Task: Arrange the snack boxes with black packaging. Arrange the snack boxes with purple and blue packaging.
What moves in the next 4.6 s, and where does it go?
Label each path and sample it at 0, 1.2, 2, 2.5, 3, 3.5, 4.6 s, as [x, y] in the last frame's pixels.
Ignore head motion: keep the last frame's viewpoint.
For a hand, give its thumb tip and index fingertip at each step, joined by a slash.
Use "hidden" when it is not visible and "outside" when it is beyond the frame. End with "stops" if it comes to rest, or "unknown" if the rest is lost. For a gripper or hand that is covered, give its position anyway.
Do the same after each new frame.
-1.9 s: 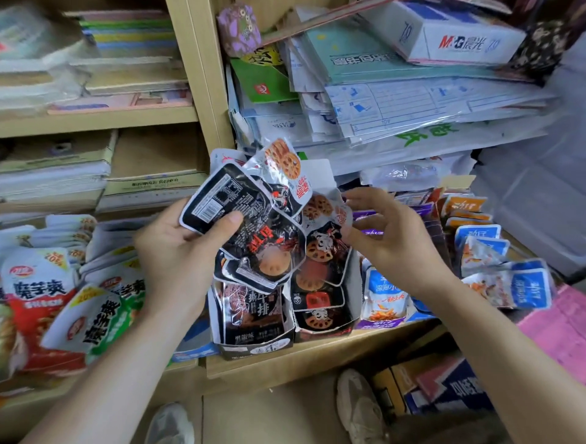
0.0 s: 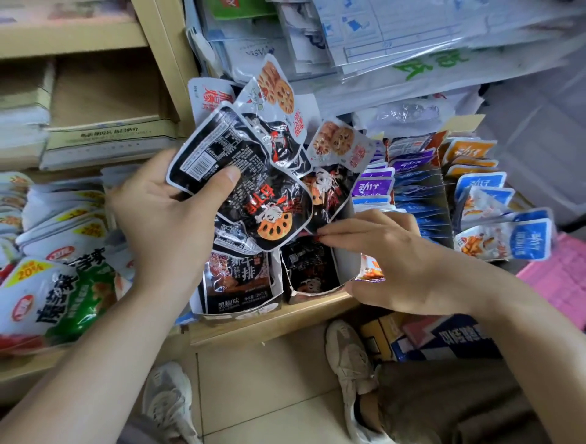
bunch of black lotus root snack packets: [255, 165] [320, 216] [309, 209] stops
black snack packet with barcode: [240, 179] [328, 224] [234, 168] [332, 242] [341, 240] [358, 246] [358, 246]
left hand: [233, 166]/[215, 155] [277, 233]/[268, 176] [185, 177]/[167, 153] [320, 224]/[324, 197] [333, 263]/[326, 233] [419, 249]/[423, 194] [391, 235]/[402, 216]
right hand: [343, 281]/[313, 235] [333, 219]/[345, 174] [329, 258]/[320, 232] [339, 276]/[316, 246] [485, 181]/[482, 169] [484, 272]/[479, 247] [463, 279]/[453, 268]

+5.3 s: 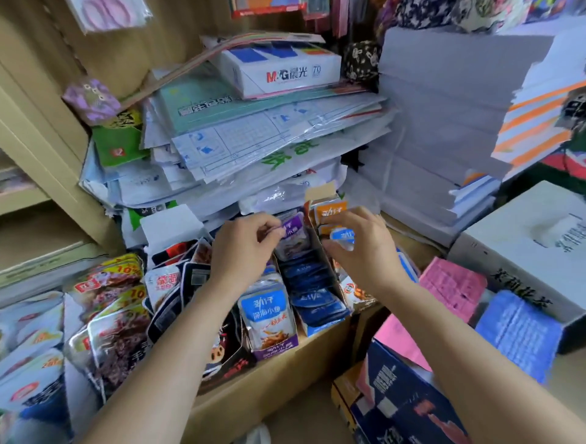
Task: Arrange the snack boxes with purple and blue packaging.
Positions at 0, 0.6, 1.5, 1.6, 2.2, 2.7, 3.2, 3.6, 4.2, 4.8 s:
purple fish snack packet: [292, 236] [283, 207] [233, 247] stops
purple fish snack packet: hidden hidden hidden hidden [291, 224] [304, 188] [249, 252] [249, 265] stops
purple fish snack packet: hidden hidden hidden hidden hidden hidden hidden [289, 223] [307, 188] [286, 217]
left hand: [281, 229]/[283, 227] [240, 273]/[237, 244] [241, 306]/[244, 286] [243, 300]/[245, 268] [262, 289]/[252, 248] [266, 291]/[257, 262] [240, 256]/[234, 227] [239, 258]/[243, 250] [257, 269]/[251, 243] [237, 261]/[244, 249]
right hand: [327, 240]/[325, 221] [304, 206]/[305, 204] [286, 232]/[277, 216] [306, 221]/[296, 211] [304, 236]/[301, 235] [346, 172]/[341, 178] [270, 234]/[259, 226] [300, 228]/[298, 230] [343, 175]/[336, 178] [291, 226]/[279, 217]

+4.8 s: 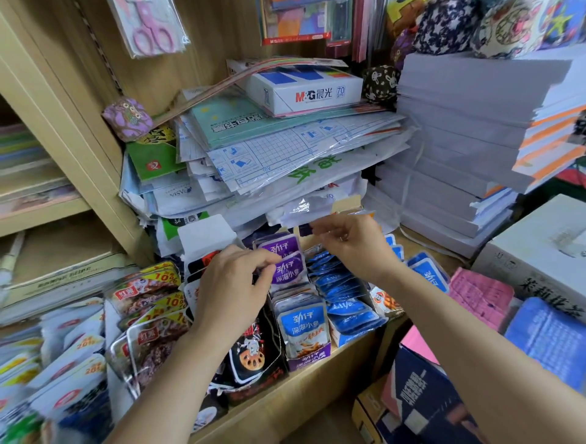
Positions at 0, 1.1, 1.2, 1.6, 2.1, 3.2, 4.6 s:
purple fish snack packet: [316, 227] [281, 252] stops
purple fish snack packet with silver back: hidden hidden hidden [312, 308] [324, 292] [261, 239] [261, 243]
bunch of blue fish snack packets: [305, 330] [311, 333] [314, 329] [346, 306] [356, 296] [385, 241] [329, 268]
left hand: [273, 268]/[280, 257] [287, 312]/[301, 304] [287, 319]/[300, 302] [282, 302]/[291, 290] [320, 313]/[326, 275] [262, 256]/[254, 234] [254, 259]/[252, 234]
right hand: [323, 235]/[312, 227] [331, 317]/[323, 309] [339, 308]/[335, 305] [369, 281]/[366, 281] [382, 270]/[377, 270] [416, 228]/[414, 221] [352, 264]/[342, 258]

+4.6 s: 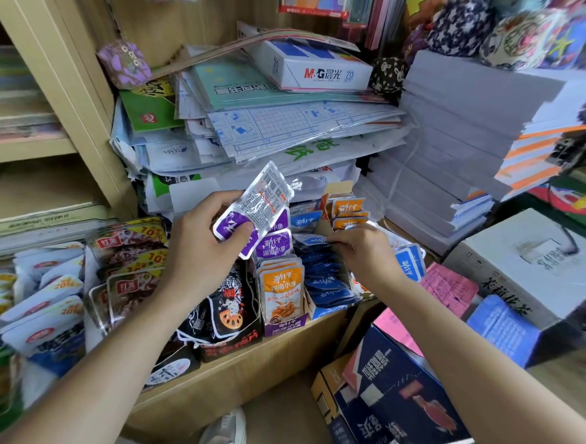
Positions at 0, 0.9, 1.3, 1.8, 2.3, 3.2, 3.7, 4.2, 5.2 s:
purple fish snack packet: [274, 245] [274, 245] [274, 245] [274, 245] [274, 245] [274, 245] [273, 263] [293, 250] [277, 252]
purple fish snack packet with silver back: [255, 209] [280, 222] [341, 249] [382, 230] [390, 228] [316, 219] [273, 225] stops
bunch of blue fish snack packets: [316, 244] [316, 232] stops
bunch of orange fish snack packets: [282, 293] [282, 293] [282, 293] [282, 293] [282, 293] [288, 305] [288, 306] [288, 306] [287, 301]
left hand: [246, 224]/[247, 199] [265, 221]/[264, 202] [330, 246]/[332, 215] [334, 274]/[328, 242] [315, 269]/[314, 243] [276, 315]/[284, 297] [274, 304]/[282, 293] [274, 303]/[280, 292] [273, 310]/[277, 304]
right hand: [336, 245]/[328, 238] [337, 239]/[339, 208] [347, 252]/[345, 236] [386, 239]/[390, 222] [402, 218]/[399, 218] [320, 220]/[322, 216] [292, 245]/[286, 208] [314, 226]/[309, 223] [307, 294]/[302, 274]

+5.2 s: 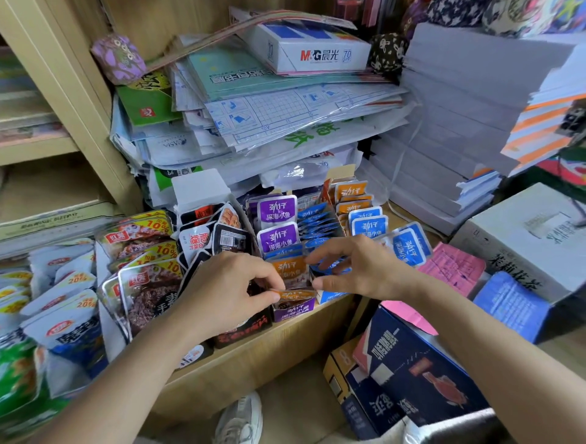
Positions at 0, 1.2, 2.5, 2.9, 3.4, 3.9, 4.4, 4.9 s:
bunch of orange fish snack packets: [294, 286] [334, 213] [475, 211] [456, 212] [419, 207] [422, 205] [431, 206] [428, 207]
bunch of blue and white fish snack packets: [401, 249] [401, 249] [398, 222] [377, 209] [307, 193] [321, 201] [317, 182] [339, 190]
left hand: [281, 295]/[284, 289] [301, 199]/[299, 190] [392, 234]/[386, 212] [364, 207]/[352, 185] [288, 189]/[276, 184] [308, 199]/[303, 184] [300, 183]/[290, 158] [321, 192]/[314, 177]
right hand: [314, 278]/[307, 259] [342, 231]/[343, 209] [488, 206]/[477, 203] [468, 206]/[458, 203] [427, 203]/[419, 200] [427, 200]/[422, 197] [438, 200]/[433, 198] [435, 200]/[431, 198]

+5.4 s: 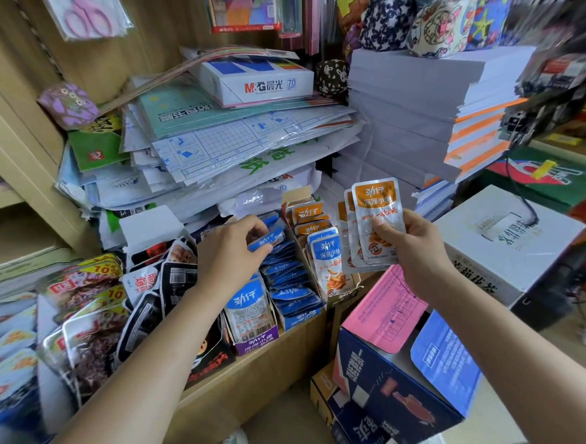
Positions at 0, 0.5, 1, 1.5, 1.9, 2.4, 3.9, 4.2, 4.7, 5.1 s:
bunch of orange fish snack packets: [374, 224] [374, 226] [367, 232] [355, 243] [355, 245] [353, 242] [357, 243] [358, 243] [353, 240] [351, 240]
left hand: [273, 243]/[266, 235] [271, 236]/[266, 229] [307, 288]/[306, 264] [284, 274]/[273, 232] [287, 277]/[272, 241] [297, 298]/[289, 269] [288, 280]/[292, 273] [281, 273]/[284, 256] [277, 270]/[270, 234] [282, 275]/[283, 253]
right hand: [377, 219]/[373, 217] [376, 221]/[375, 219] [368, 227]/[367, 224] [355, 236]/[355, 234] [356, 239]/[356, 239] [354, 235]/[353, 234] [358, 236]/[357, 235] [357, 236]/[358, 235] [354, 233]/[353, 230] [351, 233]/[350, 230]

